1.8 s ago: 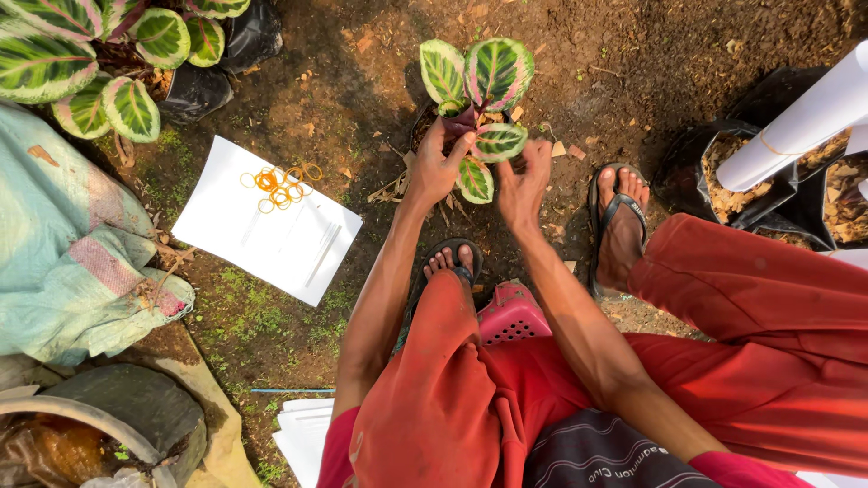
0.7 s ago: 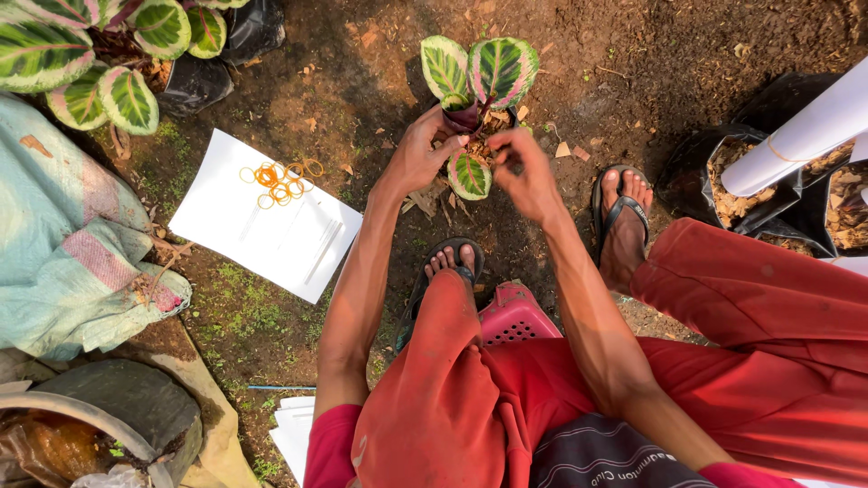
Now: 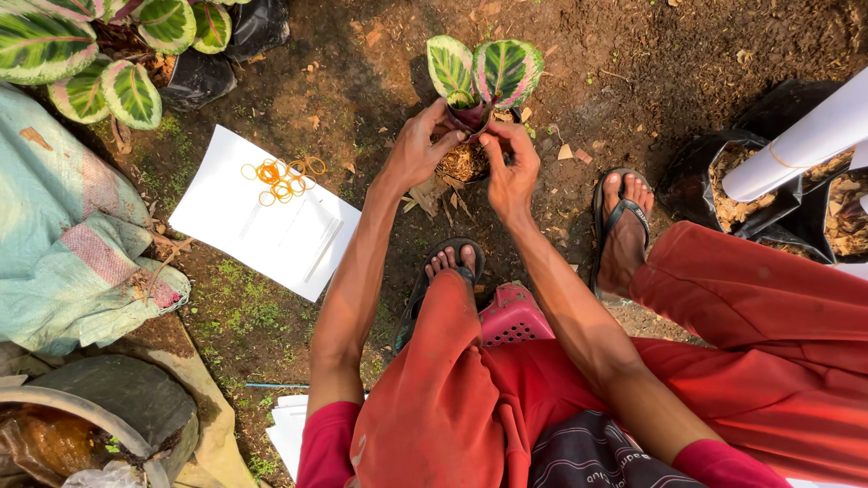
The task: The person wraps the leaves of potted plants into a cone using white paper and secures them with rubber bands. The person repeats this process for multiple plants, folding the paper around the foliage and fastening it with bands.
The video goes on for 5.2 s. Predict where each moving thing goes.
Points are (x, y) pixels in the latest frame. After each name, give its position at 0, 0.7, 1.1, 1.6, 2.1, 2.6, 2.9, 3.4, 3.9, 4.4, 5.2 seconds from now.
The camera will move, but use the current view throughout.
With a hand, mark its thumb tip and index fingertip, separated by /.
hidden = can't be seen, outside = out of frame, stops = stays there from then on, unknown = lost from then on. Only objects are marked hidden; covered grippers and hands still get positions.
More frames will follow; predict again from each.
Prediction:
left hand: (465, 134)/(464, 106) (448, 78)/(429, 71) (460, 140)/(450, 133) (470, 143)/(467, 116) (476, 150)/(475, 120) (486, 136)/(475, 109) (487, 131)/(482, 109) (487, 135)/(464, 85) (487, 135)/(472, 92) (484, 133)/(480, 106) (481, 130)/(469, 106)
right hand: (482, 139)/(488, 131) (474, 143)/(483, 132) (475, 139)/(487, 134) (475, 143)/(485, 132) (491, 152)/(494, 144) (535, 85)/(512, 64) (521, 103)/(515, 67) (503, 128)/(495, 81) (513, 121)/(513, 69) (487, 134)/(500, 113) (457, 116)/(480, 107)

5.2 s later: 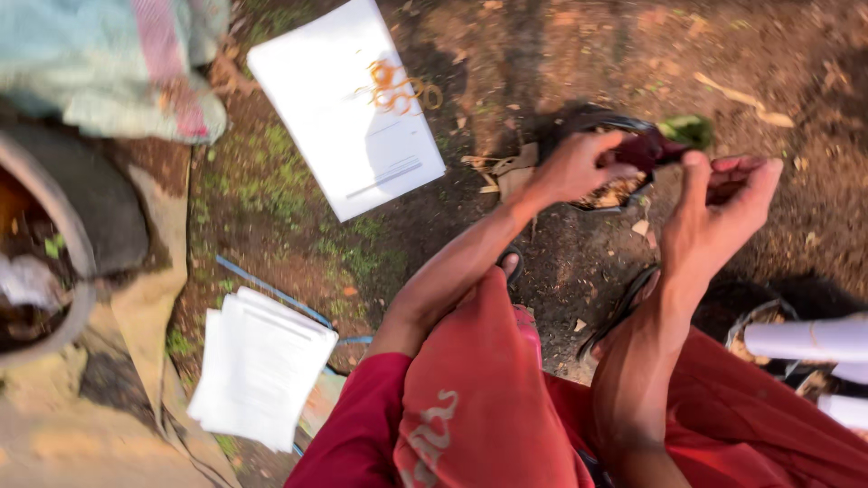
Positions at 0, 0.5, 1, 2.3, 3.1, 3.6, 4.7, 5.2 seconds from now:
small calathea plant in black polybag: (624, 157) (609, 176) (609, 166) (656, 156) (670, 157) (629, 150) (632, 159) (642, 157)
white paper wrapping sheet: (347, 108) (347, 108) (364, 95) (365, 74) (450, 126) (456, 123) (455, 118) hidden
left hand: (625, 174)/(626, 147) (630, 197)/(630, 176) (627, 205)/(629, 183) (651, 174)/(653, 149) (655, 171)/(657, 144) (655, 186)/(658, 158) stops
right hand: (668, 156)/(698, 164) (374, 190)/(350, 159) (361, 194)/(332, 197) (411, 33)/(416, 37) (525, 71)/(523, 42) (441, 191)/(414, 161) (389, 156)/(365, 156) unknown

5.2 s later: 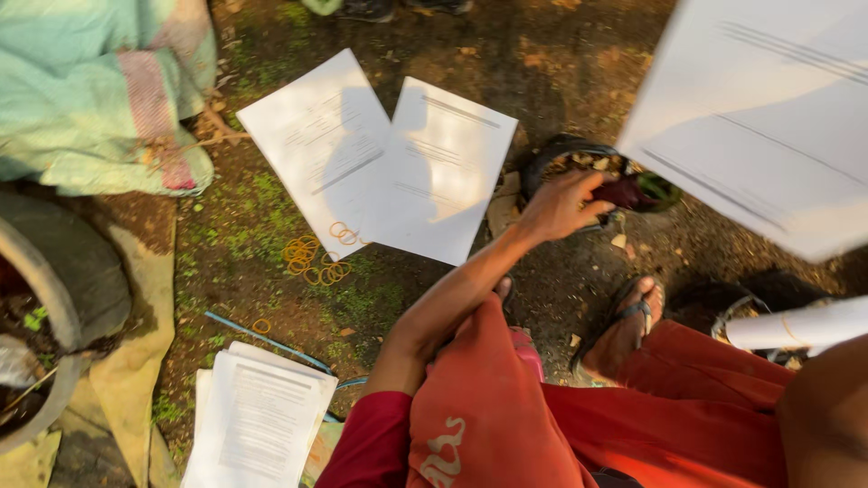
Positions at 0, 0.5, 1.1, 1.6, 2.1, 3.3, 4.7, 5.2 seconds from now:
small calathea plant in black polybag: (597, 179) (599, 188) (620, 206) (609, 190) (621, 189) (603, 198) (613, 188) (605, 186)
white paper wrapping sheet: hidden hidden (683, 272) (640, 228) (572, 223) (605, 139) (647, 169) (639, 181)
left hand: (607, 205)/(606, 178) (606, 203)/(601, 176) (615, 218)/(619, 189) (614, 197)/(613, 170) (615, 205)/(624, 177) (591, 135)/(554, 103) (647, 183)/(642, 150) (639, 185)/(638, 167)

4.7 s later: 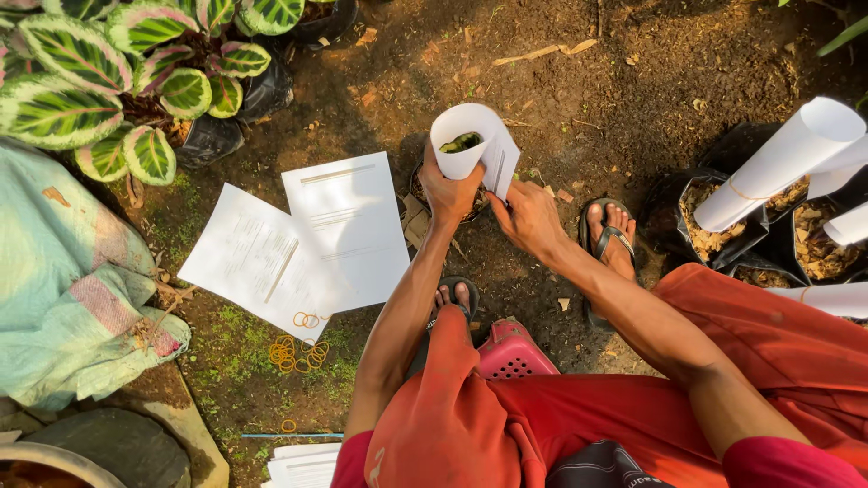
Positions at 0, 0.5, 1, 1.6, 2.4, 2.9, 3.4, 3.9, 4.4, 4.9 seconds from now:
small calathea plant in black polybag: (456, 176) (452, 177) (468, 186) (433, 181) (436, 180) (455, 184) (452, 180) (461, 184) (461, 202) (464, 202)
white paper wrapping sheet: (472, 144) (476, 155) (484, 162) (475, 130) (476, 137) (479, 142) (478, 150) (474, 150) (475, 153) (485, 178)
single orange rubber band: hidden hidden hidden (276, 322) (333, 215) (426, 144) (467, 146) (509, 148) (505, 152) (531, 131)
left hand: (482, 153)/(459, 129) (479, 158)/(470, 142) (452, 164)/(453, 134) (285, 329)/(275, 327) (345, 203)/(337, 199) (431, 141)/(417, 132) (488, 189)/(459, 139) (487, 179)/(477, 138) (489, 198)/(491, 166) (497, 211)/(498, 165)
right hand: (490, 196)/(493, 189) (499, 195)/(496, 189) (460, 194)/(453, 161) (442, 184)/(437, 144) (444, 184)/(436, 145) (450, 185)/(446, 154) (456, 186)/(451, 167) (509, 158)/(503, 148) (496, 156)/(507, 145) (549, 94)/(548, 98)

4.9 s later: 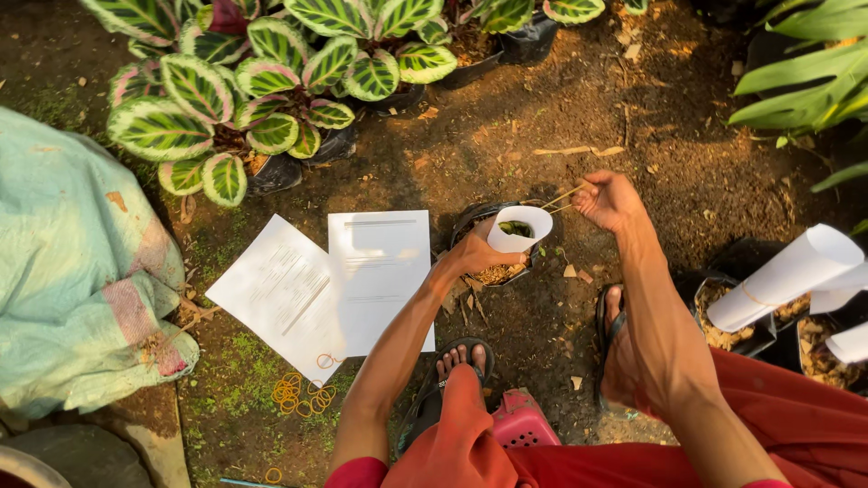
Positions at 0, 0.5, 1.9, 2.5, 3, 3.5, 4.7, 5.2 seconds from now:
small calathea plant in black polybag: (496, 249) (502, 246) (502, 251) (501, 244) (505, 238) (500, 230) (508, 233) (502, 228)
white paper wrapping sheet: (518, 230) (523, 221) (526, 216) (537, 209) (533, 208) (536, 208) (538, 207) (526, 206)
single orange rubber band: (559, 199) (561, 204) (514, 238) (521, 228) hidden hidden hidden hidden
left hand: (527, 260)/(529, 222) (531, 248)/(508, 203) (518, 243)/(509, 196) (520, 239)/(513, 204) (510, 239)/(504, 207) (536, 241)/(529, 201) (537, 238)/(513, 187) (529, 242)/(506, 195)
right hand: (576, 172)/(575, 175) (553, 208)/(545, 193) (512, 254)/(539, 173) (519, 240)/(574, 152) (501, 246)/(518, 206) (503, 242)/(524, 203) (522, 231)/(557, 198) (527, 236)/(552, 211)

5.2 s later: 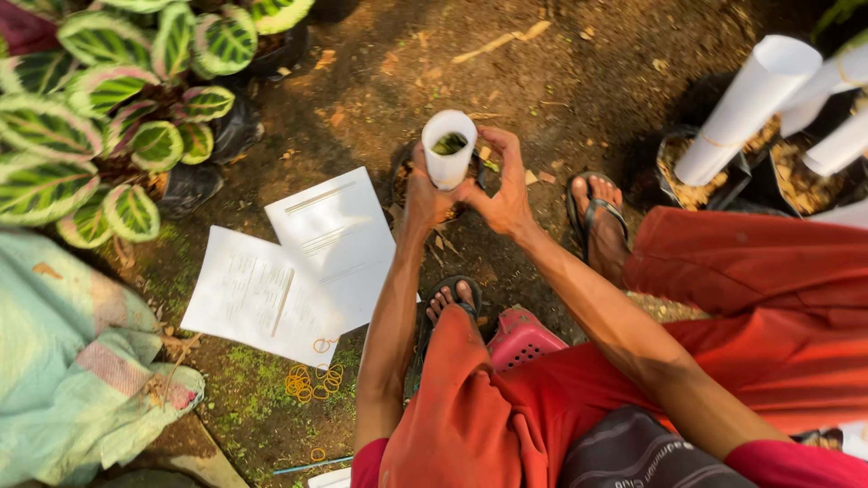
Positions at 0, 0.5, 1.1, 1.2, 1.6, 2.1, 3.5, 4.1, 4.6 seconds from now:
small calathea plant in black polybag: (437, 176) (455, 173) (708, 46) (718, 40) (691, 60) stops
white paper wrapping sheet: (448, 149) (463, 138) outside (802, 15) (733, 42) stops
single orange rubber band: hidden (482, 163) (781, 2) (801, 4) hidden hidden (765, 26) stops
broad-leaved calathea plant in black polybag: (224, 38) (224, 38) (224, 38) (224, 38) (224, 38) (284, 6) (476, 145) (471, 135) (458, 104)
left hand: (471, 181)/(435, 135) (411, 185)/(404, 193) (393, 214)/(400, 213) (394, 217)/(399, 215) (378, 226)/(386, 224) (368, 233)/(378, 231) (465, 214)/(472, 227) (448, 165)/(435, 151) (455, 135)/(433, 119)
right hand: (461, 179)/(483, 143) (490, 191)/(496, 198) (672, 78)/(669, 76) (674, 64)/(668, 65) (341, 54)/(345, 63) (393, 62)/(388, 57) (504, 172)/(494, 164) (507, 167)/(507, 137) (510, 122)/(521, 98)

